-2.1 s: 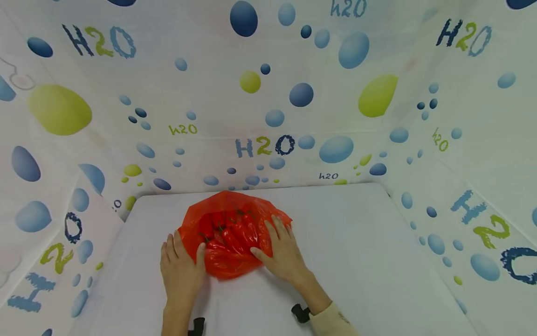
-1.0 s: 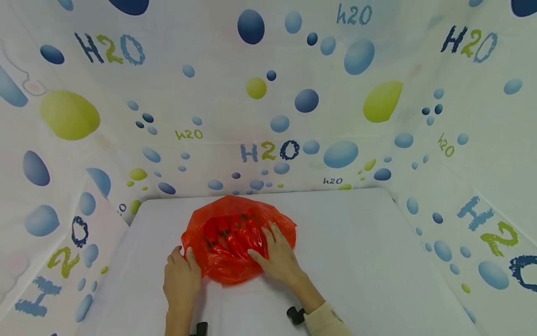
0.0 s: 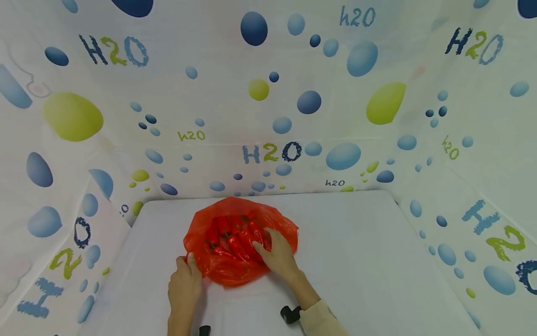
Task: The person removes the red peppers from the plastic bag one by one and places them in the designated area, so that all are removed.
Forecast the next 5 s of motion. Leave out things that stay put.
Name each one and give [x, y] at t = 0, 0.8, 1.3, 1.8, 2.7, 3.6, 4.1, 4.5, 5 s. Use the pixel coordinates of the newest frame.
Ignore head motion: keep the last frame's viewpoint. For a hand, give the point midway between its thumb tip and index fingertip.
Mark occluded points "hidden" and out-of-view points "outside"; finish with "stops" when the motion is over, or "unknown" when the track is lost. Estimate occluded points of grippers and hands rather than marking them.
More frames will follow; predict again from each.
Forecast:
red chili pepper: [256, 235] [256, 234] [256, 236] [255, 236] [255, 236] [257, 237] [260, 236] [262, 235] [269, 234]
right hand: [252, 236] [252, 240] [250, 245] [250, 244] [253, 243] [256, 243] [259, 241] [263, 241] [269, 239]

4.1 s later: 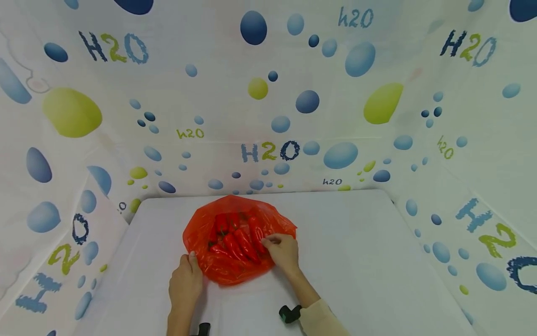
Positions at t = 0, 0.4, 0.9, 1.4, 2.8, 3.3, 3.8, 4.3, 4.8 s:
red chili pepper: [258, 233] [261, 233] [268, 231] [274, 230] [293, 227] [300, 225] [309, 223] stops
right hand: [257, 238] [261, 238] [267, 237] [272, 236] [291, 233] [298, 232] [306, 229] stops

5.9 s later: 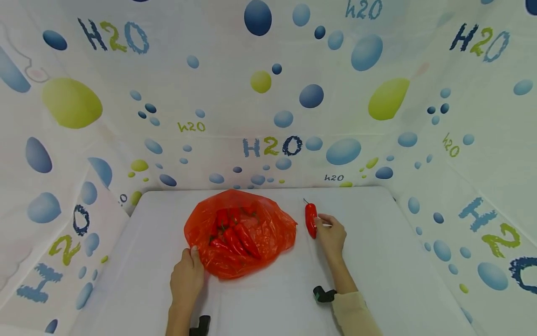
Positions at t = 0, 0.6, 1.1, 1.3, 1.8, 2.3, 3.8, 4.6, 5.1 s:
right hand: [312, 217] [291, 217] [267, 225] [261, 227] [250, 232] [243, 236] [243, 244] [245, 243] [247, 240]

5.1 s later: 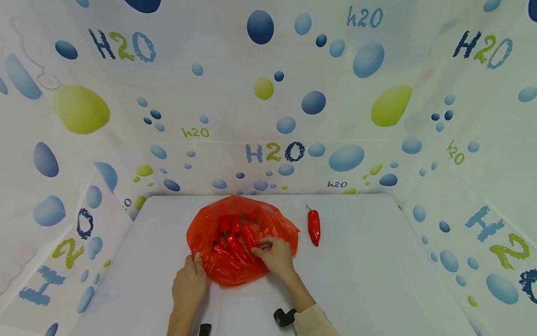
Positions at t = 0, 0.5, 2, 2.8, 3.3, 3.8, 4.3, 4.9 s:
red chili pepper: [250, 238] [254, 236] [275, 234] [288, 230] [296, 227] [303, 226] [307, 226] [311, 227]
right hand: [248, 245] [253, 245] [273, 244] [284, 239] [292, 235] [298, 233] [303, 234] [306, 235]

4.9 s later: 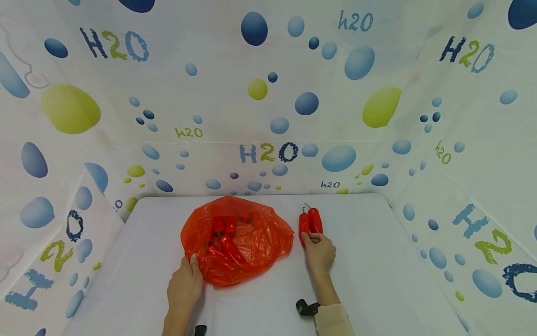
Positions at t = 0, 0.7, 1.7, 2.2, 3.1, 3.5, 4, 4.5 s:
right hand: [300, 234] [305, 233] [298, 232] [292, 227] [261, 236] [250, 243] [241, 248] [236, 253]

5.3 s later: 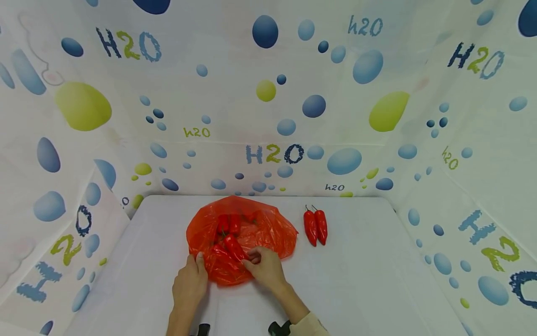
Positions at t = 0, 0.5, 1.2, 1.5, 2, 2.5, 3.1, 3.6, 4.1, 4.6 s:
red chili pepper: [235, 248] [237, 249] [236, 249] [237, 248] [239, 246] [242, 242] [255, 236] [265, 232] [276, 229] [285, 227]
right hand: [238, 259] [239, 261] [240, 261] [240, 260] [242, 258] [244, 255] [255, 248] [264, 244] [274, 241] [282, 239]

